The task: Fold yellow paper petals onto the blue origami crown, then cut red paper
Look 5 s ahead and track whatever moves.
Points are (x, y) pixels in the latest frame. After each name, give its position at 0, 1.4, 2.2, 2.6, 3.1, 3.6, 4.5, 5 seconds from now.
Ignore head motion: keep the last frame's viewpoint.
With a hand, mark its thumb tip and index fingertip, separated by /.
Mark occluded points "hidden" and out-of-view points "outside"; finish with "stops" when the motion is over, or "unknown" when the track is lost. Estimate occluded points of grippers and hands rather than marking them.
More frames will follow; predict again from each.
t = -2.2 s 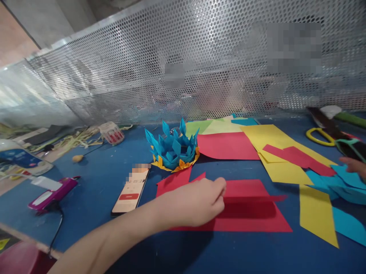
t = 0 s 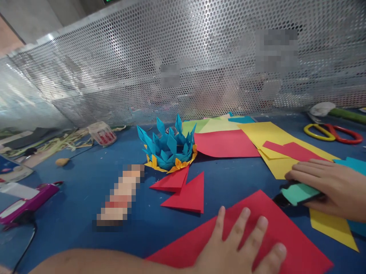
large folded red paper sheet: (243, 245) (237, 246) (236, 248) stops
teal and black utility knife: (296, 195) hidden (299, 200) (293, 201) (294, 200) (292, 202) (284, 189) (317, 175)
left hand: outside/(284, 255) outside/(295, 267) outside/(295, 267) outside/(293, 265) outside/(295, 268) outside/(294, 267) outside/(295, 268) outside/(278, 254)

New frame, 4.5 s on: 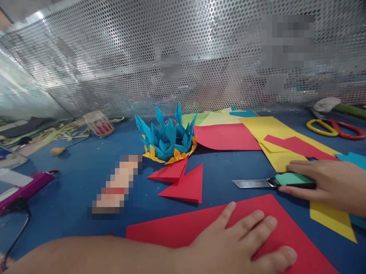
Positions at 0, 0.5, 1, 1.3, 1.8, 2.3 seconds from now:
large folded red paper sheet: (232, 239) (232, 239) (249, 236) (245, 241) (232, 242) (233, 241)
teal and black utility knife: (284, 181) (318, 168) (309, 183) (301, 194) (293, 198) (304, 211)
left hand: outside/(291, 256) (268, 264)/(275, 242) (248, 213)/(251, 218) outside outside/(274, 266) outside/(290, 264)
right hand: (281, 184)/(283, 175) (317, 173)/(311, 160) unknown

